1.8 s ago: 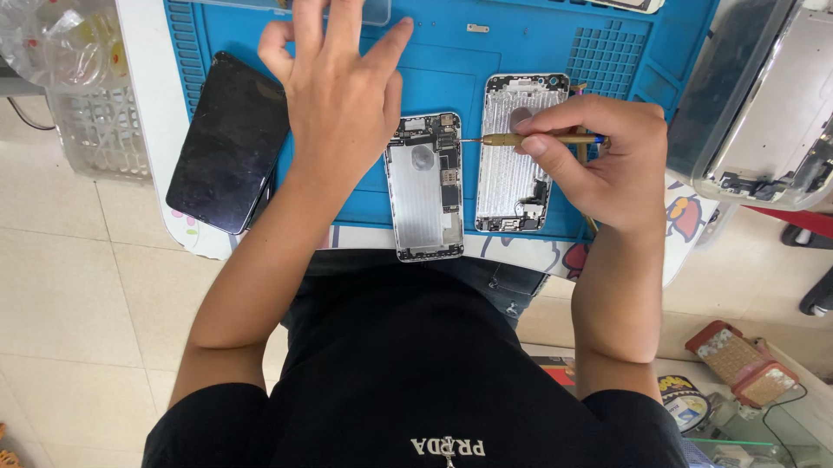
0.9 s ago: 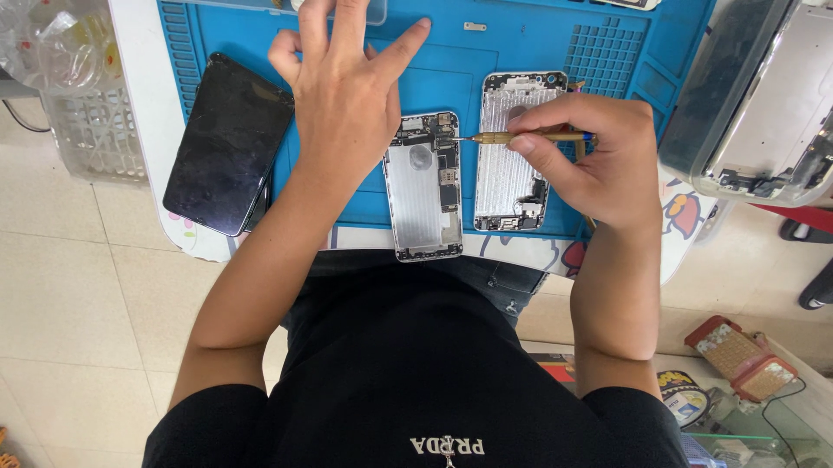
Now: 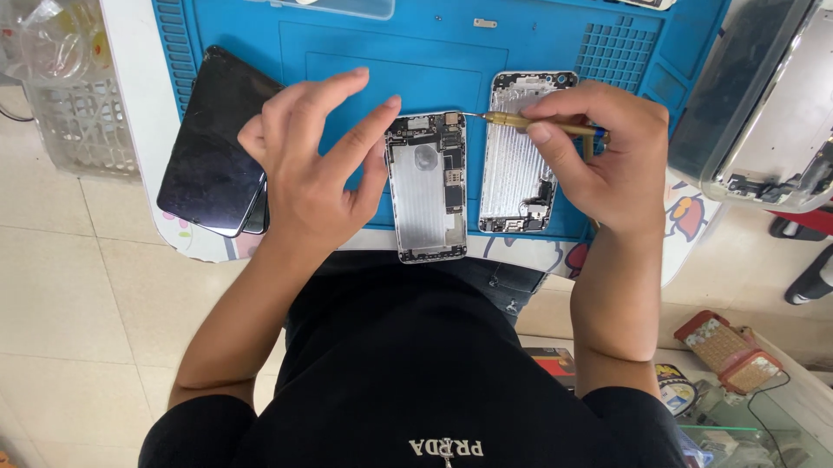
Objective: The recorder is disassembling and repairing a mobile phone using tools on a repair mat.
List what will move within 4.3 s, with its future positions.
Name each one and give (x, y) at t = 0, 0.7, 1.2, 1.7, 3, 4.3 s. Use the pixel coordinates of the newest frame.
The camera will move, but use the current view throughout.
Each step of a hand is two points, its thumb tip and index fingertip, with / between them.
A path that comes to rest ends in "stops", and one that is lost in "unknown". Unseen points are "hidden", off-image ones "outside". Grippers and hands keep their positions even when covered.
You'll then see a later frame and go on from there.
gold precision screwdriver with blue cap: (536, 125) (518, 120) (519, 124) (518, 125) (514, 128) (455, 159)
left hand: (377, 144)/(394, 105) (418, 152)/(411, 135) (420, 146)/(410, 137) (421, 147)/(408, 139) (417, 141)/(410, 139) (412, 139)/(409, 127)
right hand: (530, 120)/(538, 116) (510, 128)/(519, 109) (509, 131)/(516, 108) (513, 133)/(517, 116) (512, 135)/(513, 119) (456, 151)/(433, 126)

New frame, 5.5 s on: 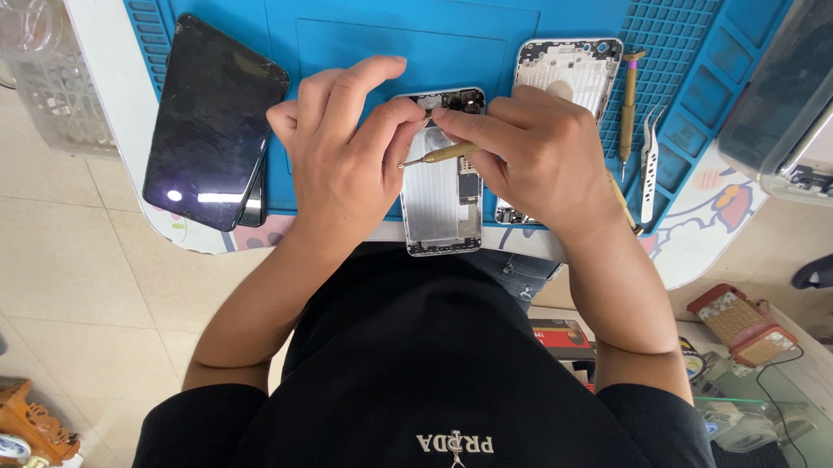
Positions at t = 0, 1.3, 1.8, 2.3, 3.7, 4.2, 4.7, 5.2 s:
gold precision screwdriver with blue cap: (463, 149) (466, 151) (464, 150) (464, 149) (537, 96) (483, 143) (473, 139) (467, 151)
large silver phone rear housing: (441, 173) (441, 176) (442, 176) (441, 177) (441, 181) (434, 181) (428, 181) (425, 180)
left hand: (419, 117)/(412, 112) (397, 133)/(398, 126) (406, 128)/(401, 124) (412, 123)/(401, 127) (429, 124)/(441, 97) (438, 126)/(446, 94) (435, 135)/(443, 109) (435, 140)/(434, 114)
right hand: (468, 141)/(440, 112) (469, 143)/(444, 117) (467, 146)/(442, 118) (468, 144)/(443, 118) (525, 98)/(517, 84) (470, 118)/(478, 101) (467, 125)/(480, 103) (481, 114)/(461, 93)

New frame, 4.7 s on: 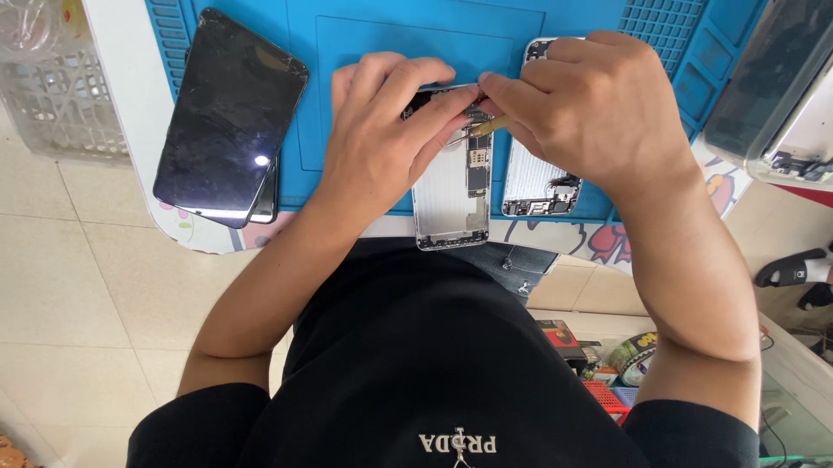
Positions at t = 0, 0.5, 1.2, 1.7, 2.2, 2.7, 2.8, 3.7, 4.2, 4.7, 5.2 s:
gold precision screwdriver with blue cap: (496, 124) (487, 137) (490, 137) (481, 140) (478, 138) (529, 119) (538, 116) (589, 110) (587, 102) (610, 68) (570, 82)
large silver phone rear housing: (450, 166) (447, 166) (444, 168) (445, 165) (447, 164) (450, 165) (453, 164) (467, 165) (466, 165) (473, 159) (463, 164)
left hand: (457, 122)/(468, 95) (455, 127)/(458, 101) (455, 130)/(460, 100) (457, 128)/(456, 102) (457, 125)/(457, 102) (457, 127)/(462, 97) (459, 126)/(463, 92) (482, 112)/(482, 89) (482, 101)/(484, 86) (440, 102)/(472, 57) (408, 109)/(442, 80)
right hand: (489, 111)/(503, 89) (502, 101)/(484, 81) (506, 109)/(485, 84) (503, 105)/(482, 83) (502, 102)/(481, 80) (515, 111)/(518, 82) (519, 108)/(523, 82) (554, 103)/(559, 79) (558, 100)/(562, 79) (611, 83)/(618, 68) (560, 86)/(568, 71)

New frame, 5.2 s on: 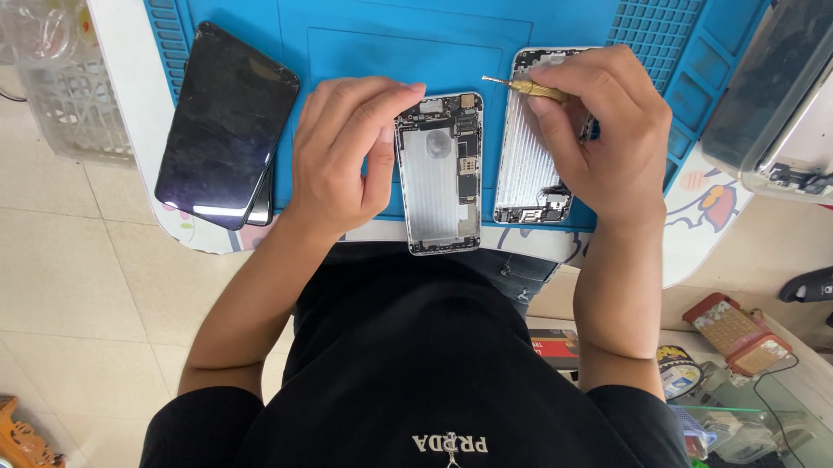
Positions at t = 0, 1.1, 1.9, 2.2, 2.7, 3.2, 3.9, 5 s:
gold precision screwdriver with blue cap: (545, 92) (655, 102) (671, 114) (655, 130) stops
large silver phone rear housing: (440, 174) (442, 177) (459, 170) (451, 173) (453, 171) (448, 177) (449, 181) (439, 192)
black phone logic board: (469, 159) (469, 159) (469, 159) (469, 159) (469, 159) (469, 159) (469, 159) (467, 198)
left hand: (385, 119)/(415, 92) (403, 133)/(423, 108) (418, 119)/(441, 96) (409, 122)/(427, 95) (400, 119)/(428, 89) (405, 122)/(428, 91) (406, 123)/(430, 92) (405, 130)/(418, 110)
right hand: (539, 96)/(543, 82) (645, 124)/(671, 101) (662, 160)/(669, 138) (558, 185)/(563, 163) (458, 171)/(457, 125) (452, 128)/(459, 110) (452, 135)/(463, 118) (438, 146)/(442, 137)

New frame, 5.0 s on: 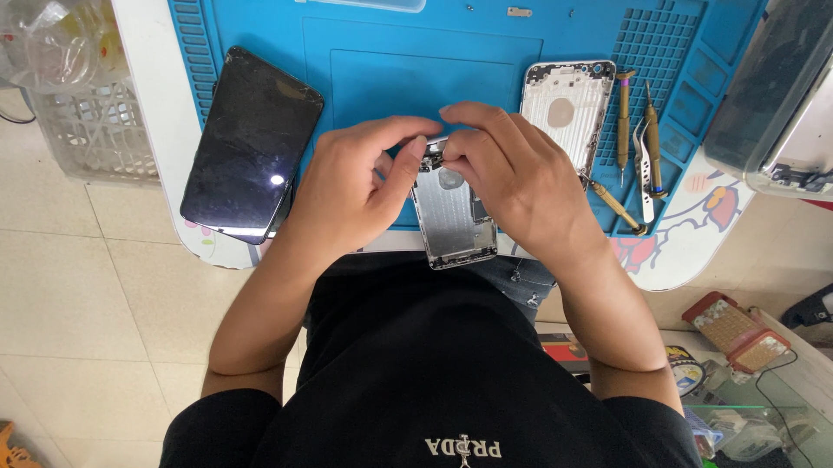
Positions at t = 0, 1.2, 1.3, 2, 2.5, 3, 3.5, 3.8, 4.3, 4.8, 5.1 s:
large silver phone rear housing: (453, 203) (452, 218) (451, 217) (447, 212) (446, 206) (420, 193) (456, 202) (458, 224) (462, 221) (465, 215) (465, 213)
black phone logic board: (478, 208) hidden hidden hidden (477, 193) (441, 173) (475, 174) (448, 198) (456, 191) (458, 187) (461, 183)
left hand: (422, 145)/(433, 127) (436, 197)/(435, 183) (436, 198)/(442, 177) (425, 179)/(431, 158) (431, 166)/(439, 152) (365, 147)/(377, 130) (432, 279)/(407, 96) (448, 286)/(448, 175) (455, 282)/(455, 174) (462, 279)/(467, 173) (462, 277)/(467, 172)
right hand: (452, 160)/(457, 152) (455, 198)/(457, 176) (453, 199)/(457, 176) (442, 189)/(451, 172) (445, 190)/(463, 171) (473, 227)/(493, 188) (558, 203)/(540, 174) (518, 239)/(530, 205) (488, 218)/(518, 189) (502, 197)/(521, 182) (493, 206)/(514, 194)

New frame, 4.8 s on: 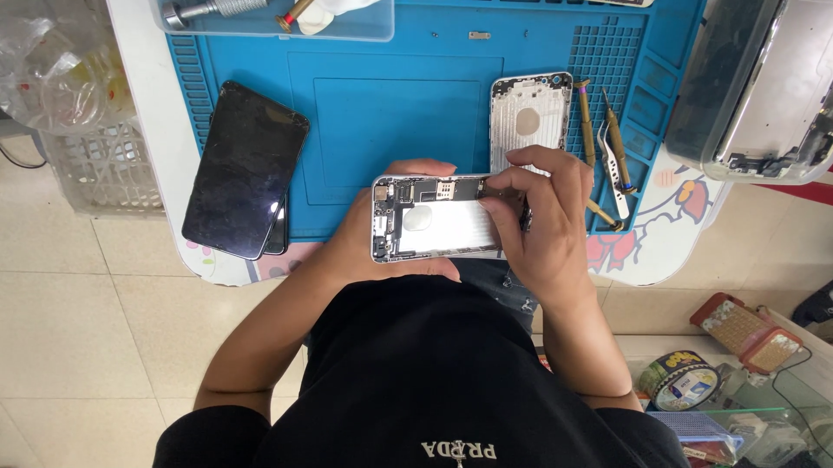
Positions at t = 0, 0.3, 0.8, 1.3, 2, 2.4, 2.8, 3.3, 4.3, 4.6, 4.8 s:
large silver phone rear housing: (450, 217) (450, 215) (454, 214) (451, 213) (451, 212) (452, 213) (450, 211) (462, 223) (518, 272) (530, 291) (526, 291)
black phone logic board: (440, 190) (442, 186) (445, 186) (449, 192) (453, 193) (450, 193) (458, 192) (522, 190) (781, 126) (805, 129) (805, 130)
left hand: (454, 278)/(448, 177) (453, 277)/(448, 176) (455, 275)/(451, 178) (453, 272)/(445, 167) (451, 275)/(446, 169) (454, 272)/(452, 179) (453, 274)/(454, 176) (451, 288)/(474, 177) (503, 229)/(556, 219) (518, 248)/(572, 258) (517, 249)/(567, 256)
right hand: (484, 198)/(499, 181) (476, 207)/(494, 192) (482, 199)/(499, 179) (497, 205)/(516, 188) (506, 210)/(523, 199) (460, 218)/(485, 192) (472, 207)/(494, 184) (537, 202)/(569, 183) (763, 159)/(799, 142) (780, 162)/(822, 152) (775, 155)/(816, 148)

